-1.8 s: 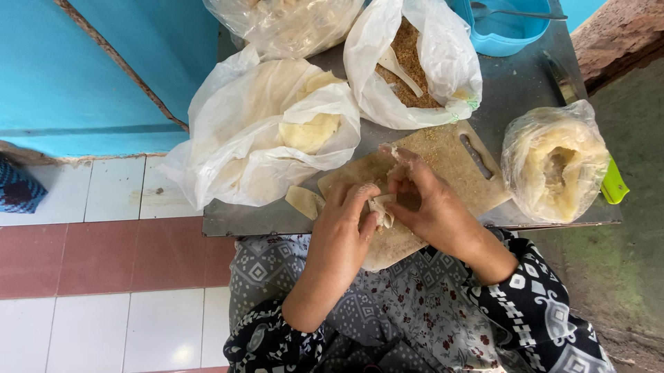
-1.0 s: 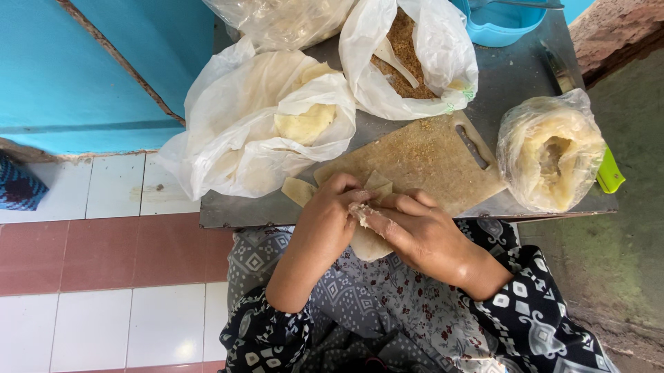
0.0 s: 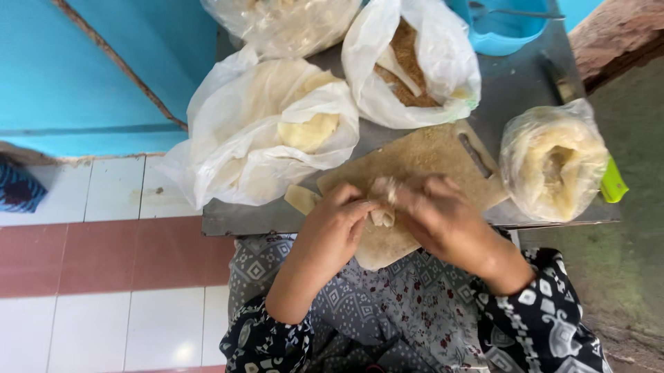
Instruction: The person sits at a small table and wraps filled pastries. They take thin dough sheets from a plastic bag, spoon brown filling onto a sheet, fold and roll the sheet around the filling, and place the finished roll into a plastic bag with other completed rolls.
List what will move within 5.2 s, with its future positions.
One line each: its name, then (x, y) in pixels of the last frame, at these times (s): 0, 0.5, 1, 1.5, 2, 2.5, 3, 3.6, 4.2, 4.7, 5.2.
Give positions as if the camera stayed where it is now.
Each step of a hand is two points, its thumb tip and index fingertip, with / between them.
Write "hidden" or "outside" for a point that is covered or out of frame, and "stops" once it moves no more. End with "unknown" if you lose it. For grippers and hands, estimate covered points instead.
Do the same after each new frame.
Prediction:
small filled pastry roll: (382, 212) (376, 199) (374, 197) (378, 201) (372, 195) (376, 194) (370, 192) (368, 188) (368, 157) hidden hidden
left hand: (362, 218)/(374, 205) (374, 215)/(373, 204) (367, 209)/(366, 202) (372, 200)/(368, 194) (369, 200)/(360, 199) (371, 207)/(373, 194) (367, 198)/(368, 167) (350, 176)/(323, 128) (272, 163)/(229, 142) (283, 138)/(257, 105) (296, 161)/(296, 146)
right hand: (402, 213)/(387, 180) (386, 208)/(405, 167) (387, 219)/(385, 187) (383, 199)/(391, 155) (382, 201)/(390, 160) (385, 208)/(390, 174) (376, 202)/(382, 173) (377, 194)/(381, 162) (379, 154)/(382, 105) (340, 59)/(328, 17) (351, 127)/(354, 70)

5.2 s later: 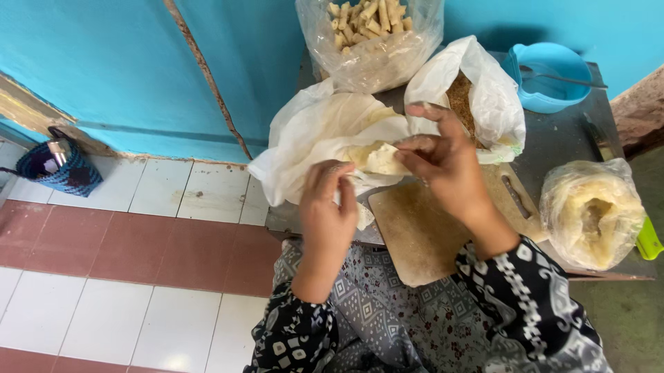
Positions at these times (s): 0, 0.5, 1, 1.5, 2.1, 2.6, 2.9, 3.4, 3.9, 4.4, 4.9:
thin dough wrapper: (384, 160) (491, 205) (496, 219) (498, 226) (443, 223) (443, 223) (443, 223) (443, 223) (443, 223) (453, 228) (457, 228)
small dough scrap: (364, 217) (368, 209) (372, 202) hidden hidden hidden hidden hidden (355, 207) stops
torn dough piece: hidden hidden hidden hidden (470, 218) (433, 234) (431, 242) (449, 227) (427, 232) (412, 230) (405, 227)
left hand: (347, 181)/(350, 167) (374, 216)/(377, 203) (357, 208)/(354, 201) (392, 210)/(386, 181) (387, 205)/(389, 190) (422, 238)/(419, 230) (420, 242)/(421, 235) (351, 211)/(350, 185) (414, 235)/(413, 229) (402, 230)/(399, 217) (404, 264)/(399, 235)
right hand: (401, 157)/(411, 110) (495, 207)/(517, 170) (463, 214)/(476, 177) (445, 213)/(463, 180) (488, 215)/(507, 182) (452, 248)/(472, 188) (441, 252)/(450, 199) (462, 221)/(470, 181) (441, 226)/(449, 191) (453, 230)/(465, 204) (573, 237)/(560, 215)

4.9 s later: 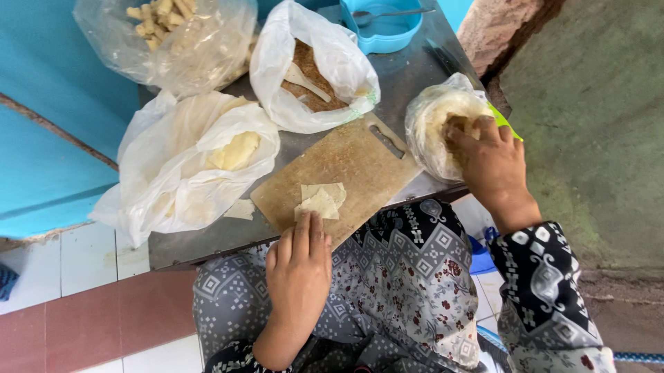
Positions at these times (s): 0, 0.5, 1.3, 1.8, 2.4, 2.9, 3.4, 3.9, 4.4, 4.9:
torn dough piece: (317, 205) (327, 207) (334, 209) (331, 209) (322, 217) (322, 214) (322, 214) (326, 209) hidden hidden
white plastic spoon: (306, 82) (306, 82) (306, 82) (306, 82) (305, 87) (319, 90) (342, 98) (357, 130) (348, 191) (352, 189)
left hand: (329, 240)/(314, 215) (346, 247)/(324, 215) (357, 249)/(333, 216) (353, 248)/(331, 217) (321, 225)/(298, 212) (317, 224)/(303, 209) (310, 222)/(300, 225) (317, 217)/(304, 211) (322, 217)/(303, 203) (327, 214)/(311, 201)
right hand: (471, 153)/(454, 138) (483, 146)/(463, 138) (366, 204)/(335, 186) (371, 149)/(350, 130) (323, 88)/(309, 51) (339, 84)/(339, 48) (371, 88)/(374, 57) (391, 120)/(396, 88) (379, 183)/(381, 164) (387, 182)/(388, 165)

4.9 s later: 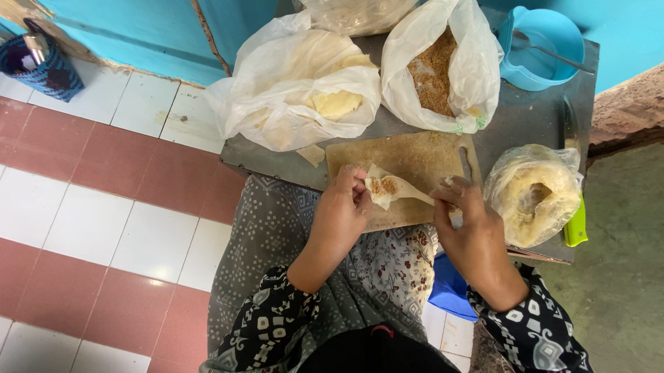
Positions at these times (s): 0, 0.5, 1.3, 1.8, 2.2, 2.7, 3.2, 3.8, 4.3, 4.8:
thin dough wrapper: (381, 186) (384, 186) (385, 190) (379, 195) (378, 195) (374, 191) (373, 185) (369, 188) stops
white plastic spoon: (408, 191) (411, 190) (437, 98) stops
left hand: (368, 195)/(362, 176) (370, 195)/(363, 178) (374, 195)/(374, 174) (375, 208)/(375, 198) (374, 202)/(371, 195) (367, 218)/(368, 201) (370, 192)/(363, 187) (364, 193)/(360, 187) (369, 194)/(369, 177) (368, 196)/(369, 170)
right hand: (439, 201)/(451, 188) (441, 202)/(455, 187) (448, 150)/(469, 121) (397, 196)/(418, 158) (385, 197)/(392, 166) (389, 221)/(377, 196) (379, 191)/(392, 161) (378, 196)/(383, 164) (373, 192)/(375, 161) (372, 195)/(375, 162)

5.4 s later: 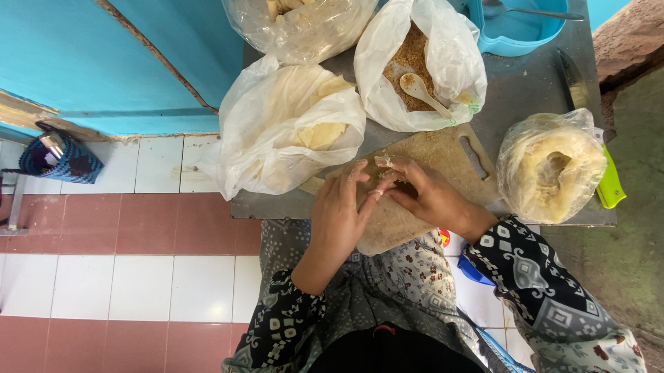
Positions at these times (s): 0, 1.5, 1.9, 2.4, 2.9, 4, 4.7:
white plastic bag of dough sheets: (287, 126) (287, 126) (287, 126) (294, 122) (285, 122) (295, 118) (303, 115)
left hand: (378, 194)/(365, 161) (301, 179)/(253, 156) (273, 170)/(237, 151) (294, 163)/(279, 137) (306, 159)/(311, 141) (319, 111)/(304, 84) (231, 144)/(228, 135)
right hand: (388, 197)/(379, 161) (381, 192)/(366, 162) outside (368, 155)/(356, 142) (341, 127)/(333, 112) (350, 71)/(344, 65) (311, 174)/(282, 151)

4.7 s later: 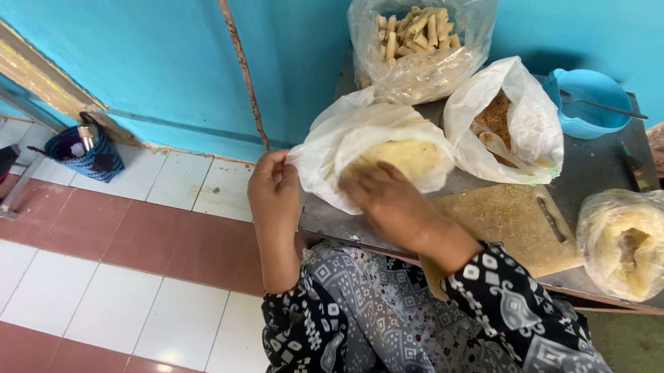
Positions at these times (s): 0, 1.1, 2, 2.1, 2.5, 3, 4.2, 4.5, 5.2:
white plastic bag of dough sheets: (370, 151) (376, 166) (364, 165) (373, 165) (370, 167) (343, 153) (352, 167) stops
folded pale yellow dough sheets: hidden (422, 157) (388, 168) (435, 169) (497, 180) (471, 181) (412, 206) (416, 214) (378, 195)
left hand: (292, 164)/(292, 155) (291, 146)/(300, 144) (301, 148)/(302, 135) (337, 173)/(341, 163) (362, 230)/(361, 212) (320, 142)/(315, 135) (396, 197)/(409, 186) (400, 201)/(414, 193) (452, 239)/(451, 214)
right hand: (370, 207)/(348, 178) (349, 163)/(354, 154) (411, 165)/(406, 157) (459, 169)/(454, 159) (505, 189)/(514, 184) (463, 201)/(472, 195) (424, 213)/(429, 196) (429, 213)/(431, 196) (458, 246)/(458, 228)

